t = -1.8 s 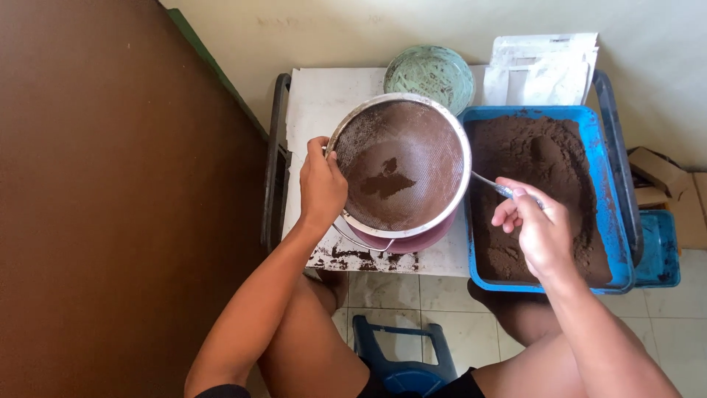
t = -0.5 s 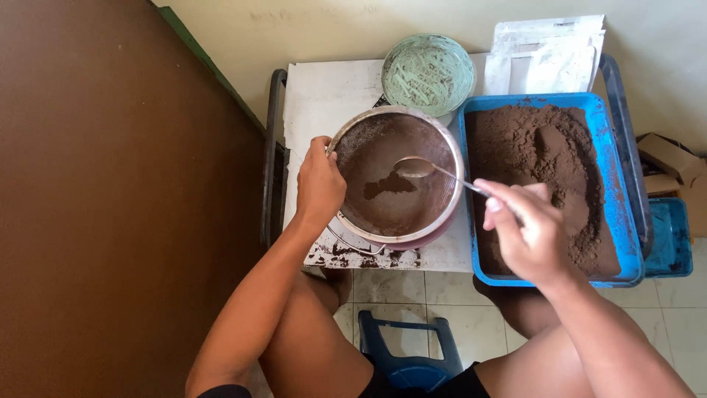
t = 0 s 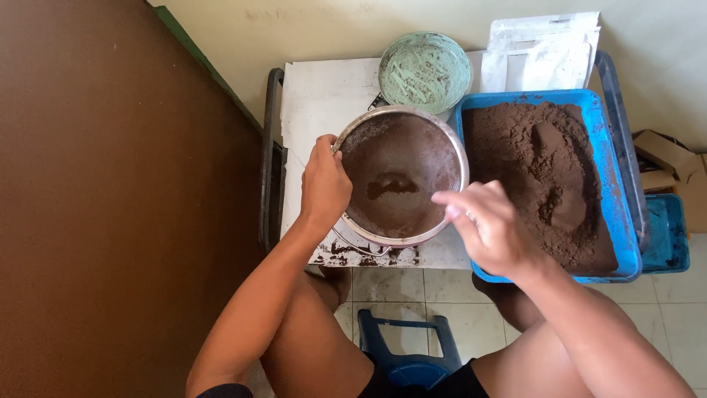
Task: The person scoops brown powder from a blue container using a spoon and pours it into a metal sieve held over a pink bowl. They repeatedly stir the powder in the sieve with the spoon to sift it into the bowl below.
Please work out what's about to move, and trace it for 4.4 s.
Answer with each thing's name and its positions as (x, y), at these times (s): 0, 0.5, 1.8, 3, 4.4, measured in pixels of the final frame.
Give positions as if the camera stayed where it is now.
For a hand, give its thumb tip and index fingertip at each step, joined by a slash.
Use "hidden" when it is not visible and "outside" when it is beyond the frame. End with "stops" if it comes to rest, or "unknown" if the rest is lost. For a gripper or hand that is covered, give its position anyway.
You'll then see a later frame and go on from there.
round metal sieve: (399, 176) (402, 178) (397, 179) (401, 179) (407, 190)
metal spoon: (433, 197) (422, 194) (450, 168) (455, 170) (474, 182)
left hand: (335, 152)/(335, 141) (338, 154)/(338, 143) (336, 153)/(336, 143) (340, 154)/(341, 142) (343, 164)/(344, 147)
right hand: (452, 202)/(432, 193) (445, 209)/(426, 200) (469, 186)/(454, 176) (478, 189)/(461, 176) (519, 202)/(493, 186)

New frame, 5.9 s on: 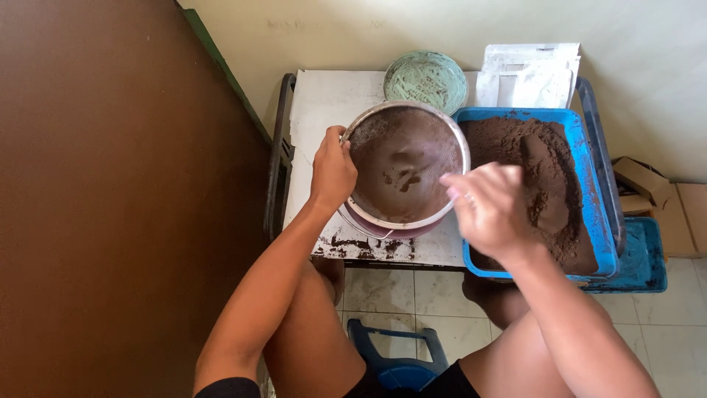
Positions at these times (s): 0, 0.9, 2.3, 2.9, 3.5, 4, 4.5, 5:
round metal sieve: (404, 166) (406, 162) (400, 165) (388, 155) (596, 98) outside (661, 124) (597, 96)
metal spoon: (439, 177) (445, 171) (432, 160) (521, 112) (555, 188) (585, 187) (599, 182) (582, 175)
left hand: (345, 143)/(345, 132) (348, 143)/(347, 133) (342, 145)/(343, 136) (327, 137)/(324, 120) (501, 87)/(514, 59) (598, 143)/(610, 133) (567, 162)/(562, 156) (484, 107)/(489, 88)
right hand: (451, 182)/(444, 176) (467, 181)/(457, 177) (455, 172)/(440, 167) (574, 147)/(568, 134) (604, 179)/(588, 179) (630, 188)/(609, 189) (637, 180)/(614, 179) (621, 174)/(604, 173)

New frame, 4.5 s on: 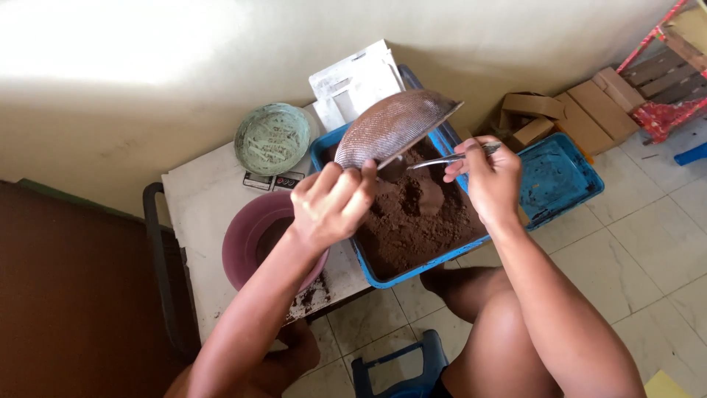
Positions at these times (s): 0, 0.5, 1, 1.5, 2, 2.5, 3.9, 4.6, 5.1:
round metal sieve: (393, 128) (345, 123) (238, 198) (261, 232) (285, 241) (271, 242) stops
metal spoon: (446, 159) (430, 160) (418, 141) (448, 112) (427, 139) (454, 166) (430, 152) (288, 225) (281, 224)
left hand: (370, 179)/(370, 172) (286, 162)/(277, 147) (171, 218)/(170, 213) (202, 244)/(201, 238) (230, 248)/(220, 244) (270, 241)/(255, 225) (252, 243)/(241, 230) (230, 247)/(216, 238) (232, 251)/(222, 241)
right hand: (472, 143)/(456, 151) (458, 144)/(446, 150) (441, 156)/(431, 150) (463, 133)/(458, 124) (443, 142)/(440, 137) (462, 127)/(468, 140) (461, 119)/(450, 131) (290, 221)/(289, 221) (294, 233)/(290, 233)

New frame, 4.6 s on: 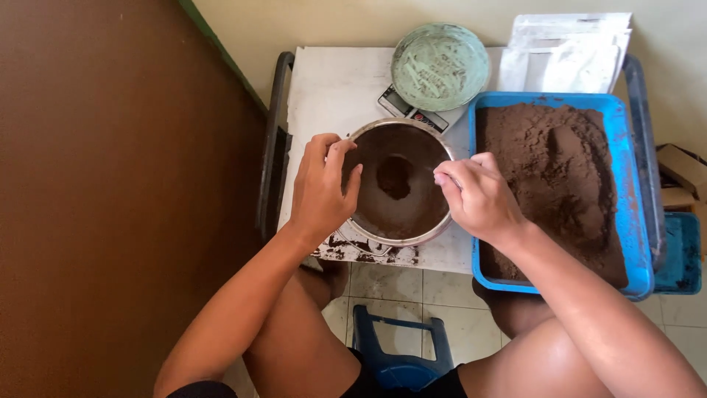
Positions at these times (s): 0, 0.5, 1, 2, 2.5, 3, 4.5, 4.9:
metal spoon: (431, 175) (423, 169) (439, 151) (495, 142) (515, 152) (514, 157) (449, 168) (475, 155)
left hand: (359, 164)/(355, 147) (340, 164)/(332, 146) (341, 169)/(334, 152) (333, 175)/(335, 152) (339, 155)/(336, 162) (343, 160)/(346, 134) (343, 169)/(342, 165) (344, 169)/(342, 165)
right hand: (437, 172)/(435, 171) (433, 187)/(427, 184) (461, 179)/(451, 167) (533, 155)/(526, 145) (574, 140)/(556, 140) (568, 143)/(548, 145) (390, 180)/(365, 142) (414, 161)/(406, 120)

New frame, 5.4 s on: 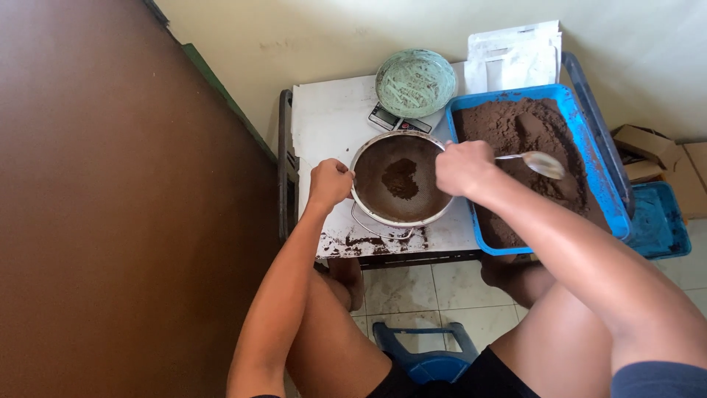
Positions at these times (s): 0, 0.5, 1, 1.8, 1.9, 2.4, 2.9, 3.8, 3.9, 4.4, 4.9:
round metal sieve: (403, 179) (403, 179) (403, 179) (395, 176) (395, 176) (391, 171) (389, 170) (389, 164) (388, 159) (371, 140) (378, 150)
metal spoon: (506, 157) (508, 140) (511, 117) (413, 164) (416, 170) (429, 144) (410, 169) (410, 149) (422, 132) (515, 126) (519, 127)
left hand: (346, 176)/(345, 175) (349, 165)/(340, 157) (348, 170)/(339, 159) (348, 174)/(340, 175) (346, 171)/(338, 173) (341, 161)/(335, 160) (340, 158)/(336, 156) (338, 152)/(338, 153) (336, 151)/(335, 152) (319, 147)/(319, 148) (323, 150)/(323, 149)
right hand: (452, 173)/(454, 160) (483, 134)/(487, 141) (600, 83)/(547, 107) (423, 167)/(416, 169) (428, 173)/(422, 174) (448, 159)/(433, 154) (425, 175)/(418, 176) (428, 158)/(414, 152) (447, 147)/(433, 141) (560, 114)/(549, 109) (550, 120)/(541, 120)

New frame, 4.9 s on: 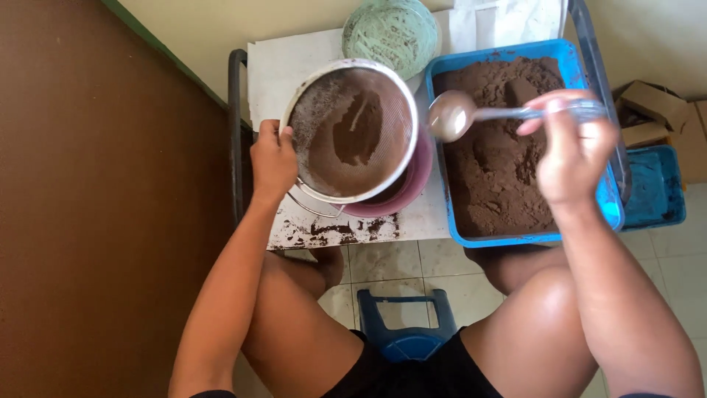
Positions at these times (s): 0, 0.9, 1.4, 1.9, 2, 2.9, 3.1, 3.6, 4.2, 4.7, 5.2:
round metal sieve: (349, 132) (354, 135) (360, 135) (363, 136) (362, 136) (357, 142) (357, 142) (361, 147) (358, 151) stops
metal spoon: (514, 113) (385, 141) (503, 96) (461, 119) (479, 108) (406, 123) (400, 151) (399, 148) (384, 155) (390, 151) (382, 166)
right hand: (553, 105)/(542, 105) (412, 154)/(397, 159) (526, 105)/(513, 100) (485, 120)/(473, 117) (500, 114)/(487, 112) (431, 150)/(416, 145) (418, 160)/(406, 162) (417, 157)/(407, 162) (407, 166)/(395, 171) (412, 162)/(400, 167) (404, 176)/(394, 179)

